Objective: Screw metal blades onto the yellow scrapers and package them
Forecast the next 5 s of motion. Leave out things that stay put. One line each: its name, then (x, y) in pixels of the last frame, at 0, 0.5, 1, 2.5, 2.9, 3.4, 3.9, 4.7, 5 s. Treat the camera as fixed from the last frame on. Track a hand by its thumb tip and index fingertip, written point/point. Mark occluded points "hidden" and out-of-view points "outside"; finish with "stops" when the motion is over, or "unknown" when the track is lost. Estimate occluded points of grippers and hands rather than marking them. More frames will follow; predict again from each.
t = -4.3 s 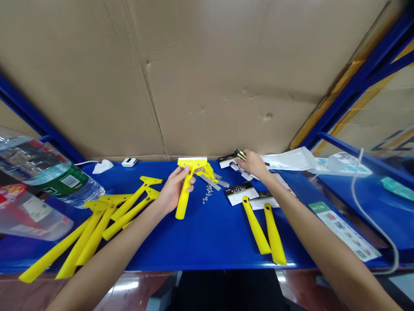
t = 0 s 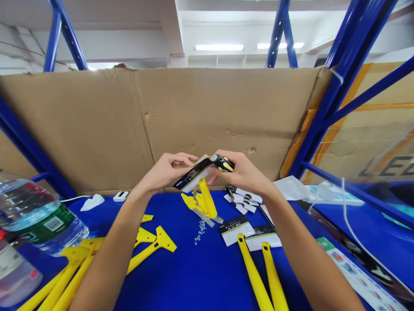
yellow scraper with blade: (205, 194) (207, 181) (197, 180) (198, 178) (199, 187) (208, 217) (236, 268) (238, 276) (238, 276)
black and yellow screwdriver: (223, 163) (239, 148) (234, 151) (254, 148) (248, 155) (240, 168) (228, 205) (218, 192) (205, 199)
black and white packaging card: (193, 176) (207, 149) (201, 150) (227, 159) (226, 166) (230, 184) (238, 227) (234, 231) (234, 231)
yellow scraper handle: (149, 251) (149, 251) (149, 251) (149, 251) (149, 251) (149, 251) (149, 251) (154, 233) (177, 204)
left hand: (199, 170)/(196, 172) (185, 150)/(200, 147) (198, 155)/(193, 144) (214, 172)/(214, 164) (216, 177)/(219, 175) (228, 207)/(223, 208) (246, 256)/(234, 260) (158, 234)/(154, 226) (169, 192)/(169, 186)
right hand: (209, 170)/(211, 171) (218, 149)/(228, 149) (217, 154)/(222, 153) (233, 153)/(233, 159) (231, 163)/(237, 169) (230, 178)/(245, 180) (238, 228)/(236, 215) (219, 204)/(223, 202) (205, 211)/(209, 206)

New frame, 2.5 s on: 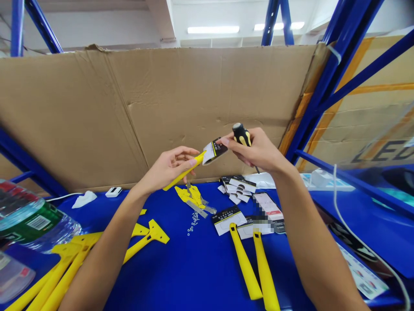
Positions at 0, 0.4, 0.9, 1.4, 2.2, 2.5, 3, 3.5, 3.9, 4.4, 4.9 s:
yellow scraper with blade: (184, 171) (186, 180) (196, 209) (226, 256) (228, 264) stops
black and yellow screwdriver: (242, 136) (236, 144) (229, 158) (219, 197) (210, 184) (197, 191) (193, 197) (195, 180) (190, 191) (189, 188) (199, 194)
black and white packaging card: (215, 149) (214, 157) (220, 175) (230, 217) (225, 221) stops
yellow scraper handle: (142, 244) (142, 244) (142, 244) (142, 244) (142, 228) (160, 198) (167, 208) (174, 223) (172, 232) (171, 227) (167, 223)
metal blade: hidden hidden hidden hidden hidden hidden hidden (185, 185) (179, 201) (183, 200) (174, 193)
left hand: (200, 164)/(201, 156) (202, 169)/(207, 167) (216, 199)/(211, 200) (236, 245)/(225, 248) (148, 228)/(145, 220) (154, 186)/(155, 180) (174, 193)/(167, 196) (185, 205)/(187, 203) (190, 204)/(193, 215) (186, 201)/(190, 209) (178, 196)/(180, 204)
right hand: (219, 143)/(221, 150) (218, 153)/(226, 159) (219, 170)/(235, 170) (229, 218)/(228, 205) (211, 196)/(215, 193) (197, 203)/(202, 198) (193, 208)/(197, 204) (187, 190)/(193, 188) (183, 202)/(196, 196) (180, 202)/(194, 197) (205, 195)/(193, 195)

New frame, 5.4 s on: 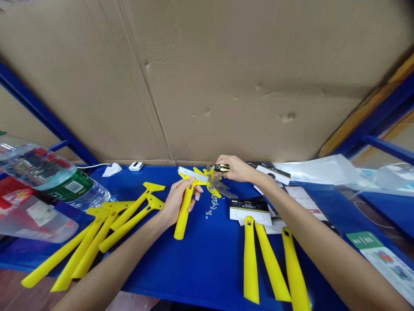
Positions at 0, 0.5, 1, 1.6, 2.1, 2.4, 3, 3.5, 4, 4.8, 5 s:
black and yellow screwdriver: (221, 168) (237, 145) (217, 158) (211, 170) (212, 171) (214, 167) (215, 168) (216, 166) (217, 165) (223, 157) (220, 166)
yellow scraper handle: (186, 205) (187, 209) (186, 209) (186, 208) (187, 206) (186, 206) (186, 207) (187, 206) (188, 206) (182, 196) (181, 195)
metal blade: (193, 175) (195, 177) (199, 180) (191, 178) (194, 177) (196, 177) (200, 176) (199, 175) (198, 175) (182, 164) (180, 164)
yellow clamp plate: hidden (214, 142) (196, 170) (195, 172) (196, 179) (198, 179) (198, 180) (197, 180) (197, 179) (182, 170) (180, 169)
left hand: (196, 177)/(200, 189) (200, 179)/(201, 189) (200, 179)/(202, 189) (200, 181)/(202, 187) (201, 180)/(204, 187) (201, 178)/(205, 193) (202, 180)/(205, 195) (202, 183)/(204, 192) (202, 183)/(204, 191) (187, 174)/(191, 178) (184, 172)/(189, 176)
right hand: (216, 174)/(217, 174) (216, 140)/(223, 138) (199, 167)/(206, 166) (202, 180)/(206, 181) (203, 183)/(207, 183) (202, 179)/(207, 176) (204, 181)/(206, 176) (203, 180)/(206, 175) (204, 180)/(205, 174) (208, 160)/(209, 156) (207, 172)/(215, 175)

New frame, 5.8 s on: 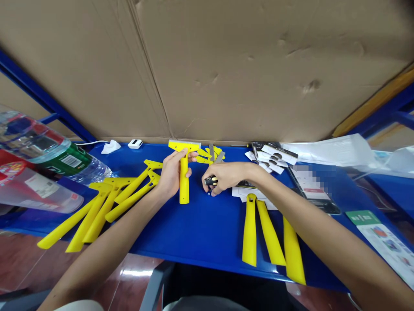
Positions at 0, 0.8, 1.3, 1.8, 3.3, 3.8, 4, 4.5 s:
black and yellow screwdriver: (211, 181) (217, 149) (216, 153) (220, 155) (209, 181) (213, 178) (219, 155) (216, 153)
yellow scraper handle: (184, 174) (189, 179) (191, 185) (192, 189) (186, 175) (186, 175) (186, 178) (192, 192)
metal blade: (184, 143) (197, 149) hidden hidden (191, 145) (192, 146) (193, 147) (218, 171)
yellow clamp plate: (184, 148) (193, 153) (197, 158) (203, 160) (190, 150) (191, 151) (192, 152) (214, 173)
left hand: (191, 150)/(189, 152) (200, 157)/(202, 159) (205, 163)/(207, 165) (210, 167)/(212, 171) (195, 153)/(195, 156) (197, 153)/(196, 156) (199, 156)/(200, 159) (216, 174)/(215, 179)
right hand: (213, 195)/(208, 194) (209, 157)/(208, 159) (209, 162)/(209, 164) (211, 172)/(211, 159) (211, 190)/(215, 189) (213, 188)/(216, 189) (209, 168)/(212, 168) (209, 160)/(208, 163)

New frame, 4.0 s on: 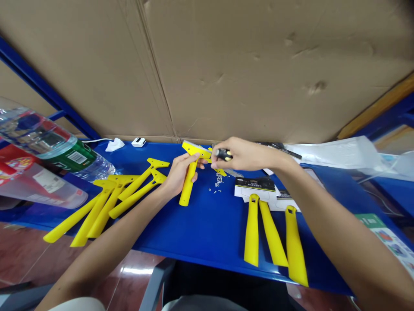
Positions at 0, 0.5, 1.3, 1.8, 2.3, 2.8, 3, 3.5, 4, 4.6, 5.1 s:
black and yellow screwdriver: (223, 155) (220, 153) (222, 151) (226, 143) (228, 140) (235, 135) (235, 138) (232, 140) (224, 163) (215, 183) (214, 182)
yellow scraper handle: (189, 176) (195, 191) (194, 190) (206, 168) (208, 162) (201, 158) (200, 158) (196, 156) (172, 163) (175, 164) (177, 163)
metal blade: (197, 146) (221, 170) (220, 168) (220, 159) (219, 154) (211, 144) (210, 143) (199, 135) (187, 126) (190, 127) (193, 129)
yellow clamp plate: (196, 151) (217, 172) (215, 170) (216, 163) (215, 160) (208, 150) (207, 150) (203, 147) hidden hidden hidden
left hand: (203, 155)/(203, 158) (219, 173)/(218, 178) (219, 172)/(218, 180) (215, 173)/(211, 148) (206, 172)/(220, 163) (205, 162)/(211, 153) (204, 161)/(211, 152) (203, 161)/(207, 153) (179, 145)/(175, 133) (182, 146)/(176, 136) (185, 146)/(181, 133)
right hand: (212, 167)/(215, 167) (212, 159)/(211, 162) (210, 160)/(211, 159) (216, 155)/(216, 155) (214, 150)/(216, 149) (214, 151)/(210, 142) (216, 154)/(209, 145) (212, 153)/(203, 141) (216, 183)/(218, 175) (219, 202)/(217, 196) (214, 193)/(217, 194)

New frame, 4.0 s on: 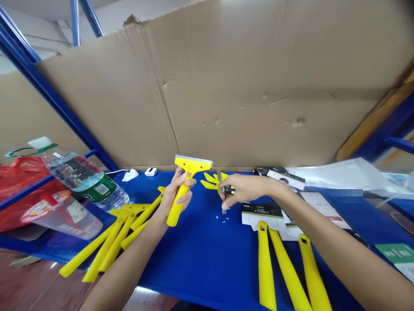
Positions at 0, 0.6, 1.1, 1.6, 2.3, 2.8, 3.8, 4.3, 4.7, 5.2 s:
black and yellow screwdriver: (228, 190) (222, 210) (220, 209) (230, 169) (227, 171) (229, 171) (222, 207) (220, 207) (219, 204) (227, 176)
yellow scraper handle: (182, 192) (184, 192) (186, 191) (194, 199) (195, 203) (196, 204) (179, 190) (182, 192) (184, 194) (192, 202)
metal blade: (194, 159) (196, 160) (199, 161) (206, 169) (206, 170) (212, 173) (190, 157) (193, 159) (196, 162) (205, 170)
left hand: (187, 176)/(184, 165) (190, 176)/(185, 168) (193, 175)/(189, 164) (202, 180)/(201, 170) (204, 183)/(202, 172) (206, 187)/(205, 175) (184, 173)/(182, 159) (187, 175)/(185, 162) (190, 176)/(188, 164) (202, 183)/(201, 173)
right hand: (222, 209)/(224, 202) (227, 231)/(225, 224) (222, 221)/(224, 222) (219, 178)/(218, 177) (215, 181)/(218, 180) (215, 186)/(219, 179) (222, 225)/(224, 219) (220, 220)/(217, 218) (215, 213)/(215, 214) (214, 186)/(213, 187)

